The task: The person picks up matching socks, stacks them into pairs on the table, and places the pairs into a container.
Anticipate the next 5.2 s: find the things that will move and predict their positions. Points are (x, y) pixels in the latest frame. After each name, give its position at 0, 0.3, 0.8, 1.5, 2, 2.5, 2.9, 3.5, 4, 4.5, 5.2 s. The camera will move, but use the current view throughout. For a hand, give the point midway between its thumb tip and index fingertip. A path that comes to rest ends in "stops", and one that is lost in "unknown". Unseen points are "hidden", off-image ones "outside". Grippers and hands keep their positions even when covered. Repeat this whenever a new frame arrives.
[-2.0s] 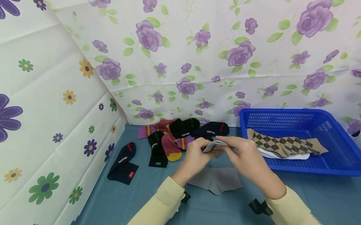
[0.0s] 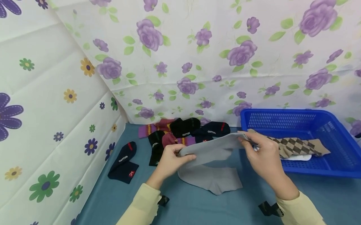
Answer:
gray sock: (213, 148) (215, 148) (216, 150) (215, 149) (214, 150) (212, 155) (209, 163) (209, 172) (210, 175) stops
left hand: (189, 155) (187, 151) (183, 149) (178, 145) (182, 143) (182, 147) (183, 154) (183, 163) (183, 165) (183, 165) (187, 161)
right hand: (235, 136) (239, 133) (243, 144) (238, 143) (237, 148) (233, 155) (232, 164) (230, 170) stops

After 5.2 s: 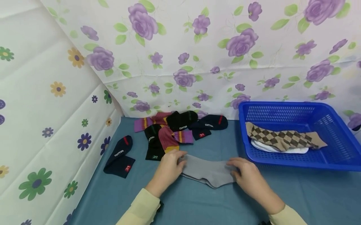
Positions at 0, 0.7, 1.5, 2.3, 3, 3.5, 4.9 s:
gray sock: (208, 170) (206, 170) (206, 170) (205, 170) (200, 162) (220, 141) (290, 129)
gray sock: (206, 181) (206, 181) (200, 181) (200, 184) (196, 179) (218, 160) (294, 135)
left hand: (184, 156) (182, 161) (180, 158) (180, 161) (175, 152) (188, 137) (255, 122)
right hand: (226, 167) (222, 170) (228, 168) (226, 168) (220, 154) (247, 132) (318, 124)

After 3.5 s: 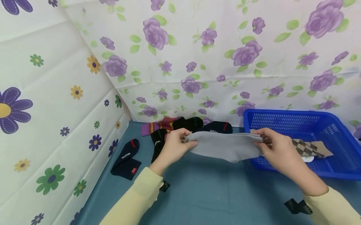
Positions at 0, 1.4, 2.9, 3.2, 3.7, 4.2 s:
gray sock: (225, 145) (296, 134) (290, 141) (289, 141) (293, 137) (293, 137)
gray sock: (225, 152) (294, 142) (290, 148) (289, 148) hidden hidden
left hand: (194, 140) (260, 128) (261, 135) (259, 134) (241, 119) (218, 118)
right hand: (251, 138) (323, 131) (310, 142) (307, 137) (277, 124) (243, 128)

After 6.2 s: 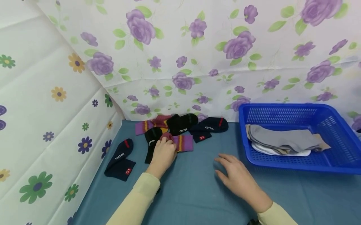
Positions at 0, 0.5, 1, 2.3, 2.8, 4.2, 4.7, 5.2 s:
maroon sock with purple cuff: (173, 141) (194, 159) (201, 163) (197, 167) (200, 156) (199, 172) stops
left hand: (173, 149) (191, 156) (202, 162) (194, 162) (187, 155) (167, 161) (166, 163) (167, 157)
right hand: (212, 164) (208, 160) (208, 158) (198, 163) (210, 158) (227, 167) (221, 168) (222, 164)

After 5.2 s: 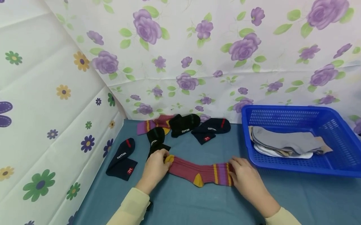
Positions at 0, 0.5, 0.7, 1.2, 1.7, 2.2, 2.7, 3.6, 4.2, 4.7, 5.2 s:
maroon sock with purple cuff: (159, 122) (159, 122) (159, 122) (159, 122) (159, 122) (159, 122) (162, 123) (159, 117) (183, 130) (210, 148) (208, 151)
left hand: (169, 157) (179, 164) (178, 165) (178, 164) (177, 155) (162, 122) (168, 124) (159, 118) (184, 130) (208, 145) (209, 148)
right hand: (225, 165) (223, 170) (224, 171) (224, 170) (222, 168) (219, 161) (218, 164) (219, 164) (213, 156) (210, 148) (209, 149)

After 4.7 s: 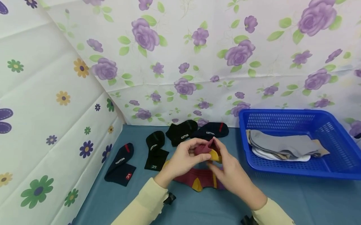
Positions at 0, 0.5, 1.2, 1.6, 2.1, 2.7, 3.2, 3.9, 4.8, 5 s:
maroon sock with purple cuff: (206, 151) (205, 154) (203, 154) (199, 148) (194, 148) (193, 157) (191, 164) (196, 176) stops
left hand: (206, 148) (207, 151) (200, 149) (190, 137) (177, 137) (165, 141) (160, 151) (166, 164) stops
right hand: (208, 151) (207, 152) (204, 162) (210, 156) (216, 154) (222, 161) (228, 164) (230, 174) (228, 170) (228, 168)

